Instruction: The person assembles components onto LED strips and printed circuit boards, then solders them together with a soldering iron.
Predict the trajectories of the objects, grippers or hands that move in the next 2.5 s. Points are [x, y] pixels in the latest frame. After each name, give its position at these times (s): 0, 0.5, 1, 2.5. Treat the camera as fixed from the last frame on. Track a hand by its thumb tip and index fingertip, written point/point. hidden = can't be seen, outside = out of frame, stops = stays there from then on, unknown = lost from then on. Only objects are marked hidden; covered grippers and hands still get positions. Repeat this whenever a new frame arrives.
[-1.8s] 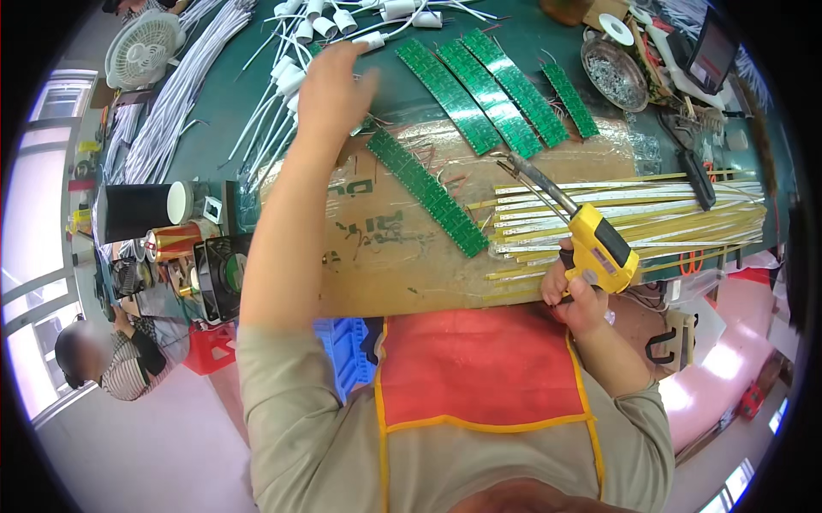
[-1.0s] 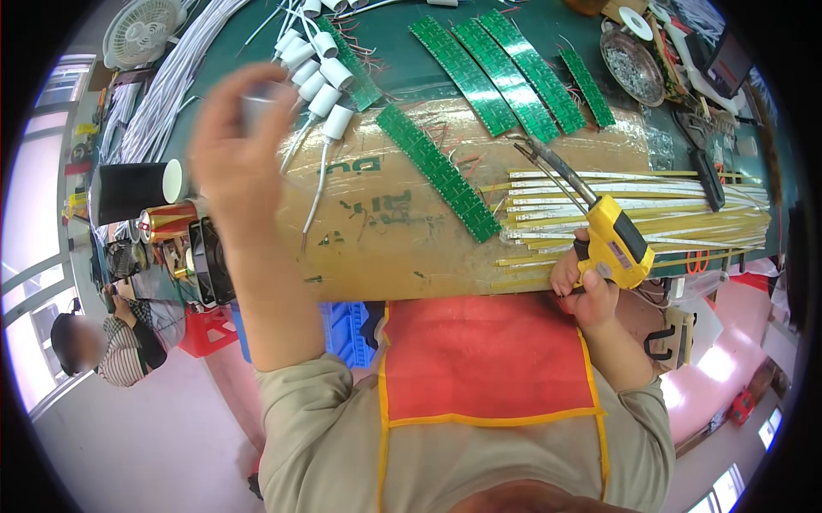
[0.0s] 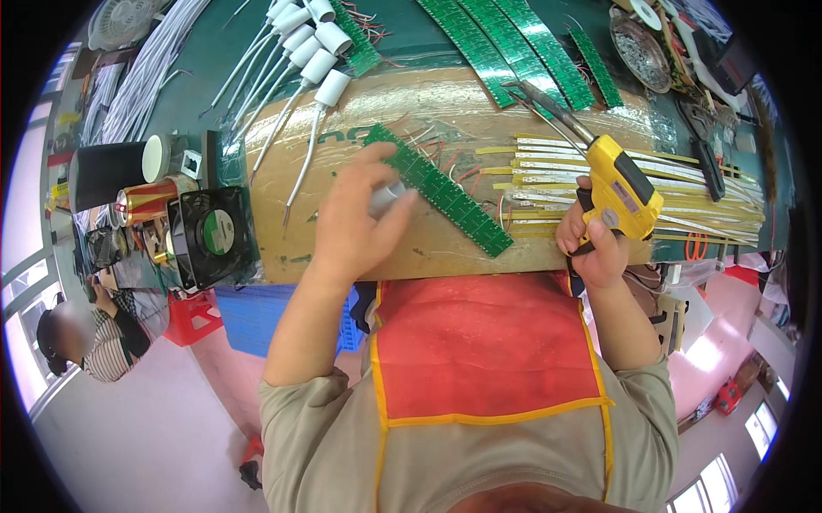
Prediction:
yellow soldering gun: [619, 182] [575, 189] [549, 183] [490, 172]
white lamp socket with cable: [385, 198] [360, 181] [343, 171] hidden
left hand: [410, 196]/[395, 167] [372, 178]/[362, 158] [363, 186]/[355, 180] unknown
right hand: [594, 220]/[577, 177] [548, 245]/[534, 188] [528, 242]/[515, 186] [483, 226]/[480, 204]

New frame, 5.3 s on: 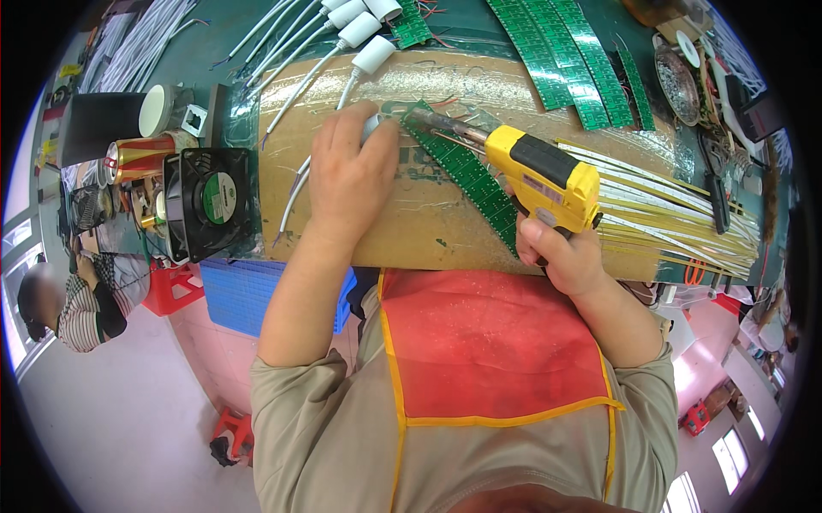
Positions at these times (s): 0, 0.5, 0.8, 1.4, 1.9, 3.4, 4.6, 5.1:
yellow soldering gun: [537, 173] [534, 170] [532, 172] [586, 172] [623, 184] [618, 193] [617, 193] [580, 205]
white lamp socket with cable: hidden hidden hidden hidden hidden outside hidden [378, 160]
left hand: [389, 137]/[391, 126] [393, 136]/[394, 124] [395, 135]/[395, 124] [394, 136]/[395, 125] [394, 137]/[395, 124] outside [416, 163]/[414, 153] [401, 172]/[404, 156]
right hand: [525, 227]/[512, 191] [522, 223]/[515, 203] [520, 224]/[519, 223] [565, 223]/[545, 180] [600, 223]/[580, 180] [593, 232]/[580, 184] [591, 236]/[577, 185] [555, 257]/[546, 199]

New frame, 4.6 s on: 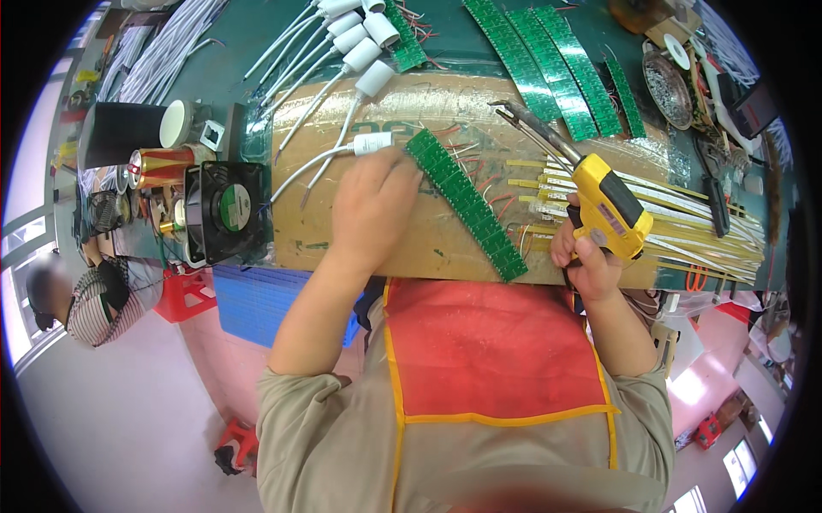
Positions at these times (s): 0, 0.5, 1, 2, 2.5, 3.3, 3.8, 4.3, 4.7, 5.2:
yellow soldering gun: [608, 200] [571, 212] [551, 208] [543, 206] [543, 206] [554, 207] [551, 207] [553, 205] [583, 199] [620, 199]
white lamp socket with cable: hidden [381, 174] [380, 173] hidden hidden hidden [398, 174] stops
right hand: [582, 242]/[570, 195] [546, 263]/[539, 209] [533, 263]/[531, 232] [530, 253]/[527, 220] [531, 251]/[528, 221] [538, 258]/[531, 212] [538, 256]/[531, 219] [540, 252]/[531, 217] [567, 246]/[549, 205] [601, 242]/[580, 200]

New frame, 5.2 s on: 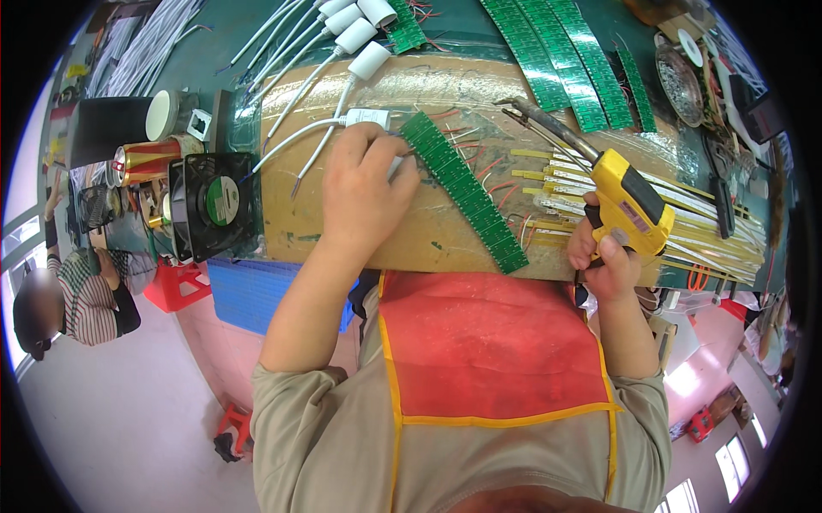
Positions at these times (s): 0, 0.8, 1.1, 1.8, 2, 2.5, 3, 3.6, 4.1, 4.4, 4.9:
yellow soldering gun: [627, 196] [650, 199] [649, 199] [648, 196] [655, 197] [654, 200] stops
green circuit board strip: [465, 189] [503, 164] [502, 163] [502, 163] [502, 163] [502, 163] [496, 160] [495, 159] [497, 155] [500, 170] [496, 172]
white lamp socket with cable: [367, 121] [367, 121] [367, 121] [367, 121] [367, 121] [367, 121] [415, 76] [414, 75] [417, 66] [419, 60] [426, 76]
white lamp socket with cable: [394, 165] [437, 113] [431, 116] [431, 116] [431, 116] [431, 116] [439, 105] [431, 126] stops
white lamp socket with cable: hidden outside outside outside outside [458, 147] hidden hidden hidden hidden [409, 143]
left hand: [403, 162]/[402, 153] [456, 144]/[465, 114] [436, 112]/[459, 74] outside outside [440, 176]/[444, 143] [446, 142]/[448, 123] [438, 148]/[437, 129] [471, 103]/[471, 87] [474, 119]/[475, 100] [420, 146]/[421, 109]
right hand: [605, 241]/[584, 195] [624, 234]/[612, 187] [627, 235]/[613, 188] [625, 234]/[606, 187] [634, 233]/[612, 186] [630, 235]/[614, 187] [627, 237]/[613, 188] stops

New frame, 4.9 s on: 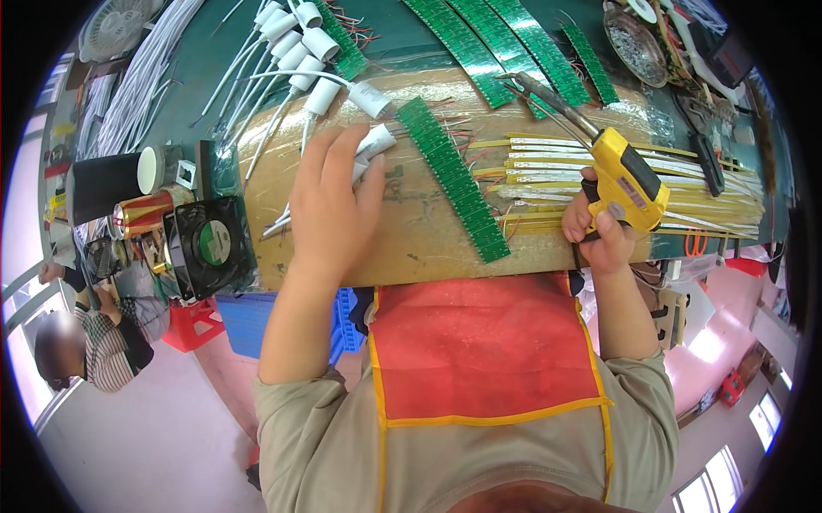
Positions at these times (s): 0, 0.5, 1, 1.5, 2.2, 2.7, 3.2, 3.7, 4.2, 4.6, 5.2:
yellow soldering gun: [625, 176] [622, 175] [623, 174] [623, 173] [625, 176] [607, 186] [558, 207] [557, 197] [552, 197] stops
white lamp socket with cable: [370, 100] [410, 111] [387, 122] [378, 121] [383, 114] stops
white lamp socket with cable: [358, 168] hidden hidden hidden [389, 198] [376, 171] [377, 162] stops
green circuit board with row of white sockets: [307, 47] [307, 47] [302, 48] [286, 59] stops
left hand: [378, 166]/[371, 133] [373, 116]/[401, 89] [370, 135]/[385, 104] [380, 140]/[365, 99] [405, 199]/[396, 170] [396, 183]/[401, 171] [402, 165]/[404, 155] stops
right hand: [601, 218]/[582, 167] [599, 215]/[579, 168] [599, 216]/[580, 168] [600, 217]/[581, 167] [600, 218]/[581, 169] [579, 235]/[563, 182] [536, 259]/[530, 211] [544, 247]/[531, 207] [541, 246]/[533, 217] stops

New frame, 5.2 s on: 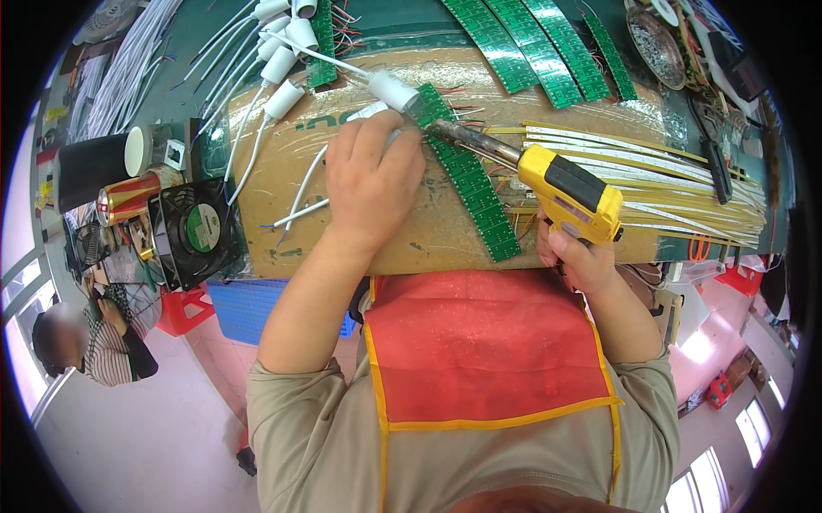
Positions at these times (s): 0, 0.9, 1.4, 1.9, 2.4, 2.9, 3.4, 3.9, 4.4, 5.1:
yellow soldering gun: [564, 189] [565, 190] [569, 193] [566, 210] [559, 203] [575, 200] [592, 206] [591, 209] [618, 200] [607, 200]
left hand: [408, 145]/[415, 135] [410, 148]/[414, 137] [409, 149]/[416, 137] [409, 148]/[416, 137] [408, 149]/[415, 137] [408, 148]/[416, 135] [409, 148]/[415, 136] [390, 154]/[393, 127] outside outside
right hand: [550, 238]/[541, 211] [551, 239]/[540, 204] [551, 243]/[539, 200] [547, 268]/[536, 215] [545, 254]/[539, 213] [560, 253]/[541, 199] [571, 259]/[550, 197] [575, 265]/[542, 199] [594, 249]/[575, 181] [584, 249]/[569, 185]

